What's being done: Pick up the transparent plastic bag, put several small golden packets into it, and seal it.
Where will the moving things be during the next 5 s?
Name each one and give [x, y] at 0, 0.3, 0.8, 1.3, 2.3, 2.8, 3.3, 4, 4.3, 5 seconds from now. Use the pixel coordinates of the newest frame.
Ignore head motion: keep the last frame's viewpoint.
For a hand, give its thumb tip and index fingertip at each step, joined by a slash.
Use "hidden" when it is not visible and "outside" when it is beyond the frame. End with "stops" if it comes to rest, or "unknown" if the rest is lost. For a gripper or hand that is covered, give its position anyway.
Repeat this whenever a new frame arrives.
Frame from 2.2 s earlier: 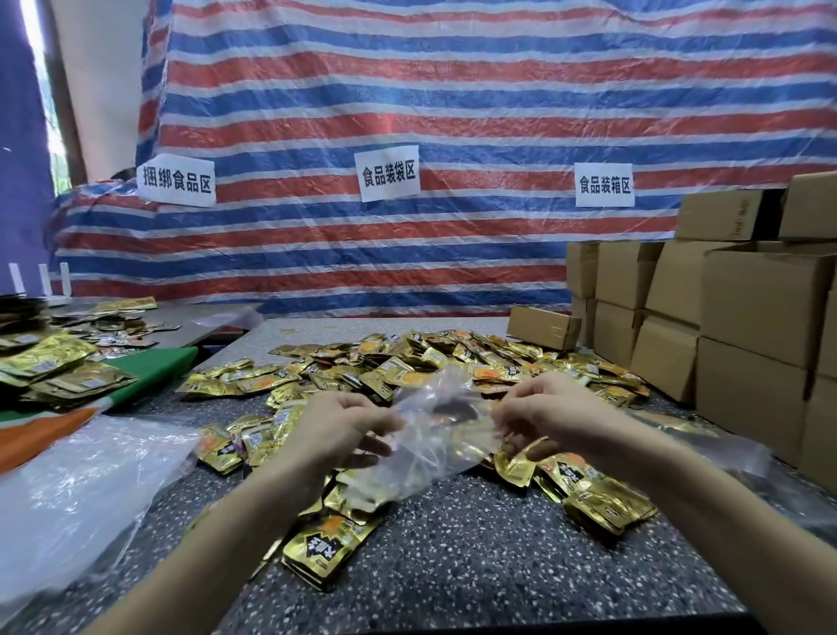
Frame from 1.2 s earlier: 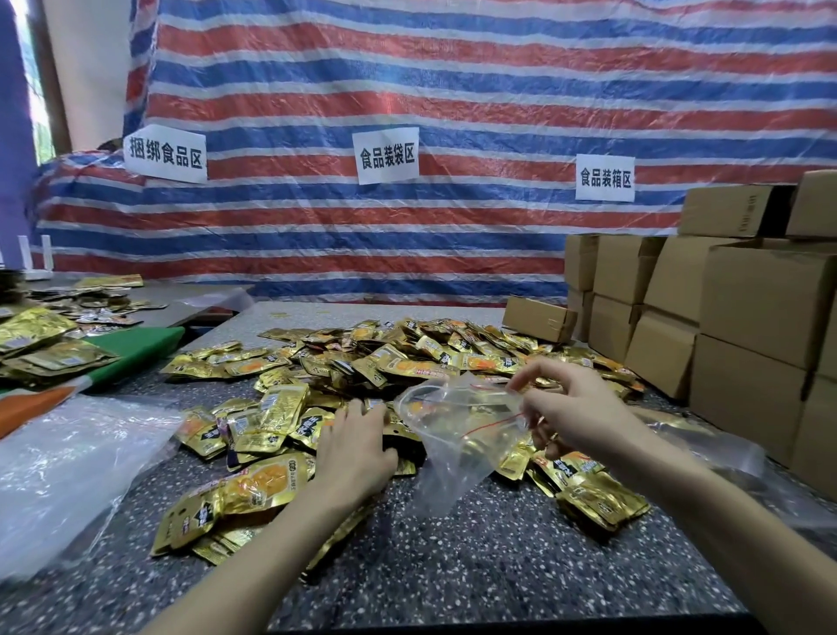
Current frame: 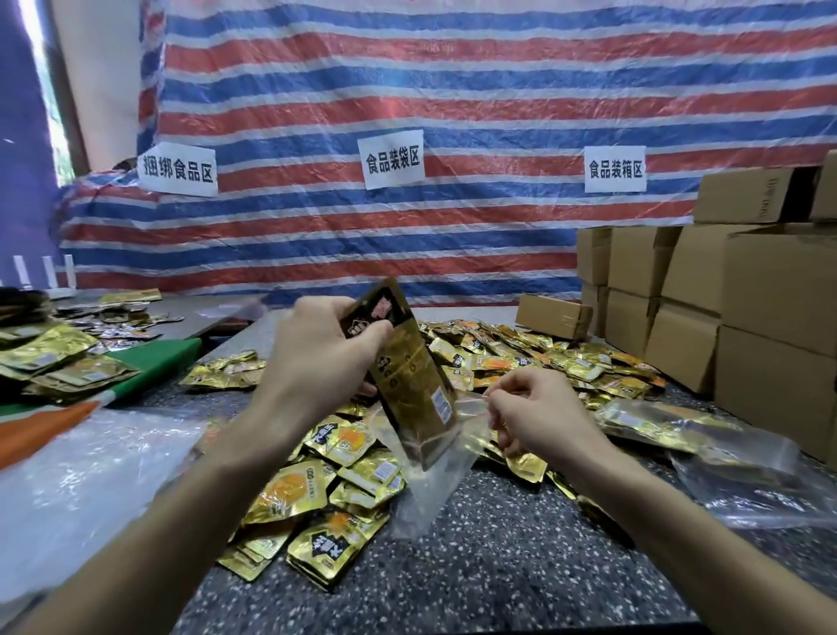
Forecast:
transparent zip bag: [429, 465] [451, 460] [480, 470] [468, 459] [461, 462] [454, 483] [457, 462] [447, 459] [449, 449] [442, 456]
bundle of golden packets: [405, 373] [441, 442] [477, 490] [462, 490] [468, 496] [451, 501] [465, 493] [461, 500] [461, 490] [423, 503]
bundle of golden packets: [335, 543] [335, 543] [335, 543] [335, 543] [309, 422] [433, 380] [442, 485] [424, 501] [419, 493] [378, 504]
left hand: [389, 325]/[386, 335] [429, 373]/[415, 360] [467, 407]/[462, 411] [383, 360]/[393, 350] [302, 415]/[308, 409] [445, 363]/[430, 338] [433, 415]/[409, 425] [369, 407]/[363, 399] [360, 389]/[358, 394] [384, 371]/[381, 373]
right hand: [493, 400]/[483, 402] [494, 384]/[476, 375] [490, 369]/[476, 362] [535, 392]/[494, 375] [482, 397]/[471, 388] [472, 392]/[453, 387] [479, 385]/[471, 372] [489, 390]/[487, 379] [509, 371]/[500, 370] [459, 371]/[455, 336]

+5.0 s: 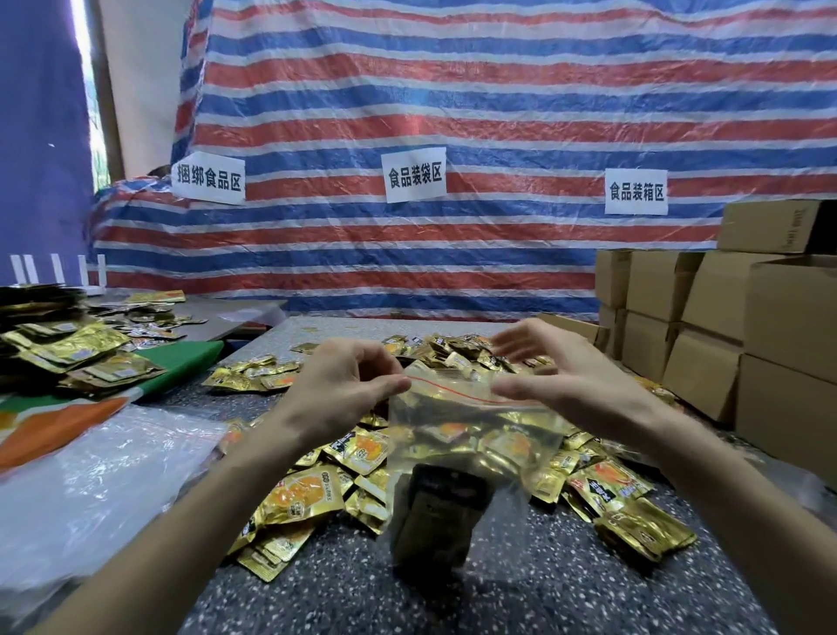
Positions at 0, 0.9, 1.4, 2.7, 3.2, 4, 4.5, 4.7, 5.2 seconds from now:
transparent zip bag: [464, 469] [450, 493] [462, 482] [497, 470] [586, 408] [699, 448] stops
bundle of golden packets: [445, 515] [453, 524] [447, 523] [472, 518] [563, 415] hidden hidden hidden hidden
bundle of golden packets: [411, 511] [410, 531] [406, 526] [441, 519] [549, 437] hidden hidden hidden hidden
transparent zip bag: hidden hidden hidden hidden hidden hidden [96, 477] [96, 482] [118, 496]
left hand: [410, 382]/[408, 384] [427, 398]/[423, 394] [402, 379]/[397, 384] [451, 372]/[450, 376] [520, 391]/[515, 355] [490, 446]/[489, 437] [185, 475]/[166, 490] [136, 516]/[138, 514] [159, 481]/[166, 480]
right hand: [485, 387]/[480, 352] [419, 393]/[423, 401] [473, 401]/[482, 412] [522, 490]/[546, 441] [570, 422]/[569, 430] [551, 449]/[540, 462] [470, 536]/[476, 544] stops

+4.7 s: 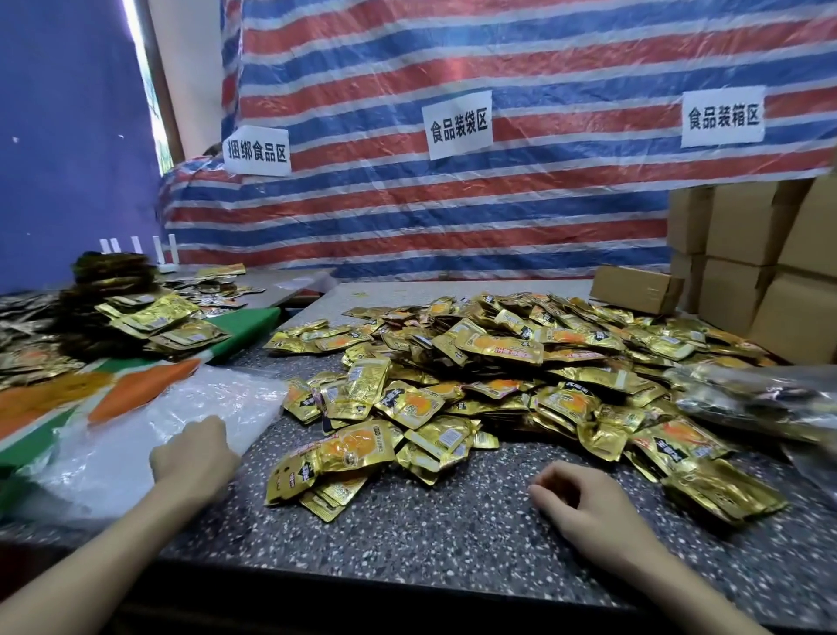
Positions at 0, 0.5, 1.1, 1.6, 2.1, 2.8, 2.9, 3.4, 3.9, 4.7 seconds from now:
transparent zip bag: [177, 429] [195, 442] [459, 413] [511, 515] [487, 515] [478, 472] [479, 458] [457, 439] [472, 444] [539, 470]
bundle of golden packets: [332, 457] [332, 457] [332, 457] [332, 457] [332, 457] [347, 449] [345, 448] [364, 377] [430, 424] [505, 459]
left hand: [213, 460]/[214, 459] [229, 430]/[234, 430] [435, 462]/[442, 458] [525, 595]/[523, 492] [512, 478]/[522, 532] [356, 482]/[332, 441] [354, 479]/[327, 445] [373, 366]/[372, 365] [448, 417]/[439, 381] [456, 329]/[439, 334]
right hand: [529, 490]/[533, 501] [530, 492]/[534, 503] [523, 374]/[509, 437] [530, 460]/[528, 468] [504, 507]/[511, 501] [567, 424]/[576, 433] [559, 422]/[568, 432] [520, 399]/[535, 413] [533, 400]/[540, 418] [539, 346]/[528, 356]

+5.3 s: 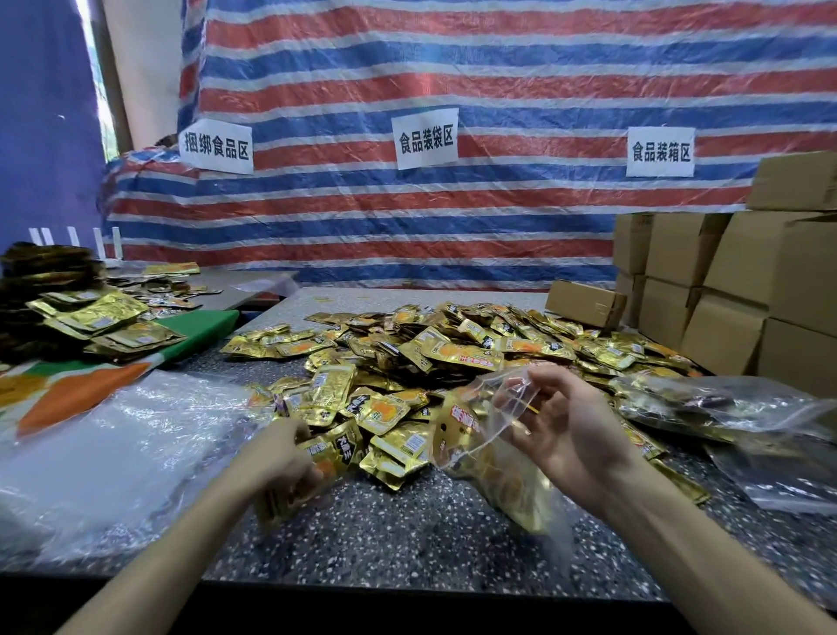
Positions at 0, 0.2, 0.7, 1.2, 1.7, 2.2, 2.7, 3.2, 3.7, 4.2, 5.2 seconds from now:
transparent zip bag: [507, 458] [497, 466] [497, 471] [499, 468] [484, 472] [492, 480] [478, 475] [476, 476] [481, 453] [485, 450] [492, 458]
bundle of golden packets: [490, 458] [481, 469] [473, 482] [480, 484] [468, 481] [464, 452] [475, 464] [482, 470] [487, 461] [494, 463] [500, 466]
bundle of golden packets: [314, 467] [325, 445] [373, 373] [423, 414] [455, 445] [497, 486] [496, 501] [507, 505] [503, 487] [525, 493] [520, 496]
left hand: [320, 479]/[309, 443] [321, 444]/[320, 420] [377, 370]/[368, 343] [422, 407]/[406, 396] [475, 406]/[455, 404] [427, 450]/[427, 454] [430, 378]/[430, 369] [409, 373]/[410, 363] [400, 375]/[426, 372] [415, 352]/[414, 345] [412, 365]/[416, 373]
right hand: [522, 369]/[512, 380] [504, 380]/[494, 391] [487, 378]/[472, 390] [483, 383]/[468, 401] [469, 382]/[454, 393] [498, 381]/[486, 380] [534, 402]/[524, 393] [527, 391]/[532, 383] [548, 378]/[531, 363] [560, 367]/[561, 357] [576, 396]/[573, 385]

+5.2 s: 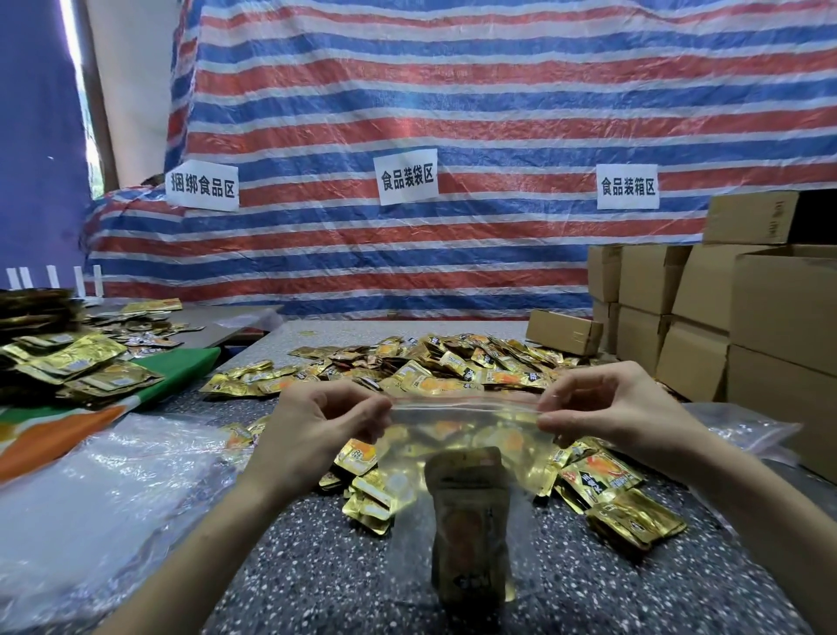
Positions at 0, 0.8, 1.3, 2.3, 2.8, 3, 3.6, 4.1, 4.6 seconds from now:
bundle of golden packets: [471, 543] [483, 551] [482, 550] [467, 550] [467, 552] [465, 551] [468, 553] [460, 552] [449, 547]
left hand: [385, 406]/[389, 414] [386, 404]/[391, 406] [410, 402]/[412, 409] [414, 399]/[425, 403] [418, 399]/[424, 402] [431, 404]/[434, 413] [421, 398]/[423, 403] [395, 392]/[404, 393] [377, 392]/[385, 392]
right hand: [543, 432]/[540, 421] [552, 408]/[549, 410] [562, 421]/[553, 407] [423, 406]/[424, 407] [432, 402]/[438, 405] [431, 411]/[438, 409] [429, 405]/[436, 408] [490, 407]/[495, 414] [524, 413]/[534, 418]

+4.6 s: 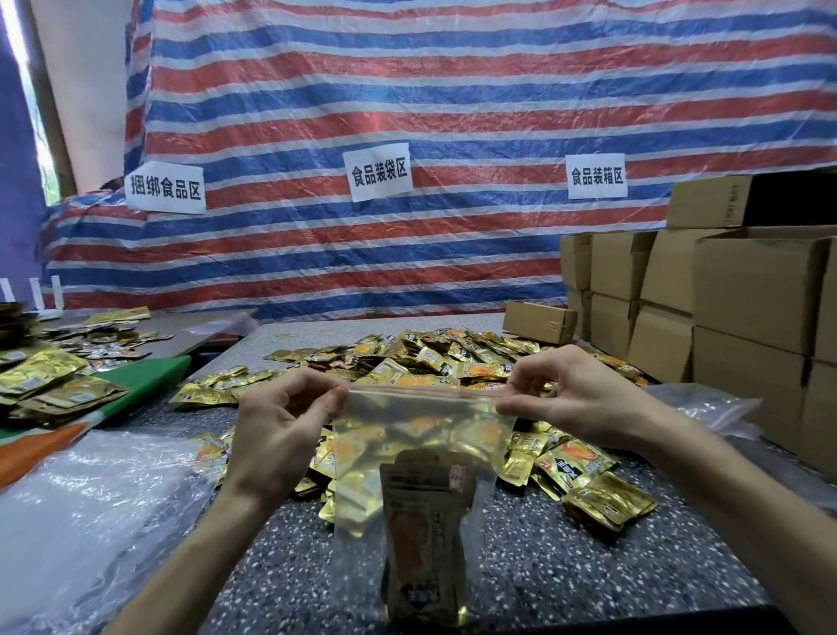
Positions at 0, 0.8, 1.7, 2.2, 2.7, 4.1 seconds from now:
transparent zip bag: [416, 498] [445, 473] [617, 385] [574, 399] stops
bundle of golden packets: [432, 517] [435, 492] hidden hidden hidden hidden
bundle of golden packets: [421, 546] [433, 526] hidden hidden hidden hidden
transparent zip bag: hidden hidden hidden [57, 534] [63, 517] [366, 481]
left hand: [343, 393]/[351, 392] [380, 381]/[387, 378] [415, 446]/[425, 435] [253, 463]/[257, 455] [141, 483]/[153, 482] [398, 487]/[392, 495]
right hand: [492, 405]/[503, 410] [461, 556]/[462, 518] [564, 409]/[568, 412] [421, 457]/[423, 480] [421, 458]/[423, 485] [410, 481]/[406, 490]

